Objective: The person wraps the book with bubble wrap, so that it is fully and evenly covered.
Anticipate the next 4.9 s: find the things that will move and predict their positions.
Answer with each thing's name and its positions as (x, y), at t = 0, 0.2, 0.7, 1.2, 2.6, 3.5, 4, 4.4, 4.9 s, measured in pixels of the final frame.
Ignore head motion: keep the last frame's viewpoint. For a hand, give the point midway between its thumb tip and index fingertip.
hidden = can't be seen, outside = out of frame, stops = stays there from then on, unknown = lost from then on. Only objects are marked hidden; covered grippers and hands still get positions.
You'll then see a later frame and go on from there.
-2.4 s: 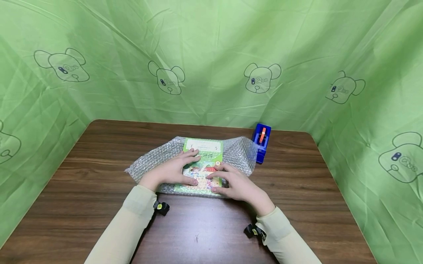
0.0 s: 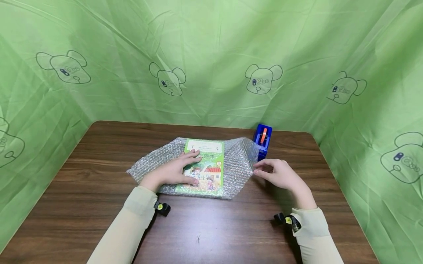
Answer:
right hand: (254, 170) (257, 171) (255, 170) (253, 170) (245, 164) (240, 163) (241, 161) (240, 159) (229, 154)

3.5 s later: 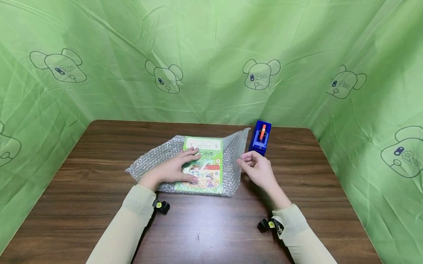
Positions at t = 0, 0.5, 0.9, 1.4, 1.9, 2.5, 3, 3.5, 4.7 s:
bubble wrap sheet: (194, 164) (194, 164) (192, 164) (189, 163) (185, 163) stops
right hand: (239, 161) (240, 159) (238, 156) (227, 152) (209, 153) (202, 157) (202, 158) (201, 161) (202, 155)

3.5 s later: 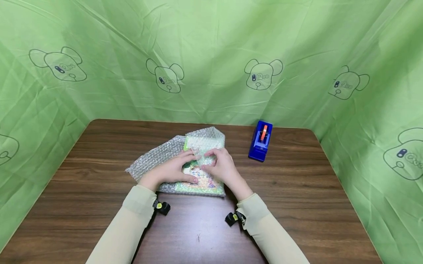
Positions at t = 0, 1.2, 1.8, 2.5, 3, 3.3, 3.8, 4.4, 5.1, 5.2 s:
right hand: (202, 162) (203, 155) (203, 156) (204, 156) (209, 162) (210, 165) (211, 165) (209, 165) (211, 170) (211, 170)

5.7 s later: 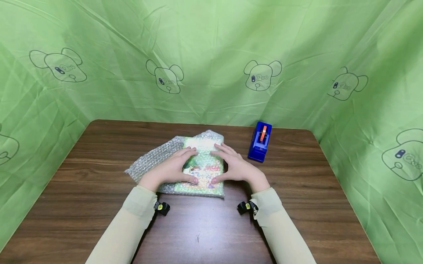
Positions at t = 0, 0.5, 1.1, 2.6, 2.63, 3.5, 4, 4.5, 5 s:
left hand: (196, 167) (197, 166) (196, 166) (141, 153) (140, 153) (134, 170) (142, 173) (139, 164) (157, 151)

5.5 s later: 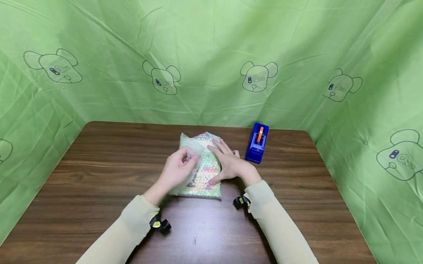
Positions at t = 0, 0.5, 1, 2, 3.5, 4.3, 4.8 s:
left hand: (195, 159) (201, 165) (206, 170) (203, 169) (195, 164) (196, 169) (197, 170)

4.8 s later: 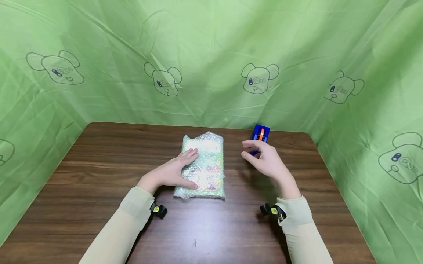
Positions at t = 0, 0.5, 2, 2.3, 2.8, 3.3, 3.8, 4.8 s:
strip of clear tape: hidden hidden (260, 148) (258, 153) (257, 154) (257, 155) (258, 155) (257, 161)
right hand: (244, 148) (265, 145) (260, 151) (259, 157) (257, 160) (256, 160) (257, 160) (259, 164)

